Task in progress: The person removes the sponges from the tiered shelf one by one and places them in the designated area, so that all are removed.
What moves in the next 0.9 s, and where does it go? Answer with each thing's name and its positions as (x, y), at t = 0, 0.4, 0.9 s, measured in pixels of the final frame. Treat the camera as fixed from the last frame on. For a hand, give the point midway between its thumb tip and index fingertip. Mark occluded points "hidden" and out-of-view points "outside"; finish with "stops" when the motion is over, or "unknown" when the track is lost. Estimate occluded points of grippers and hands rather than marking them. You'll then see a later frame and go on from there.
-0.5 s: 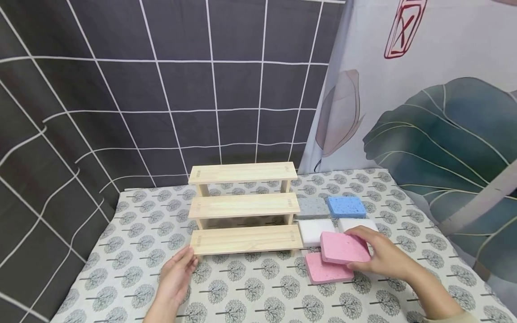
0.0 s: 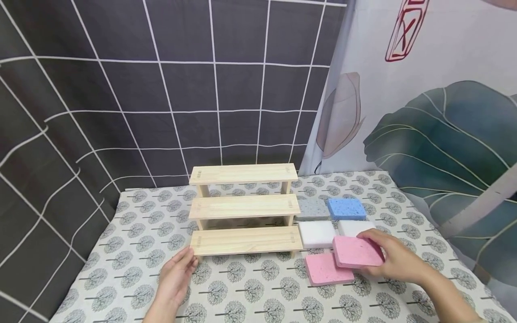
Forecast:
pink sponge: (358, 252) (368, 254) (377, 258)
right hand: (363, 257) (374, 258) (383, 260)

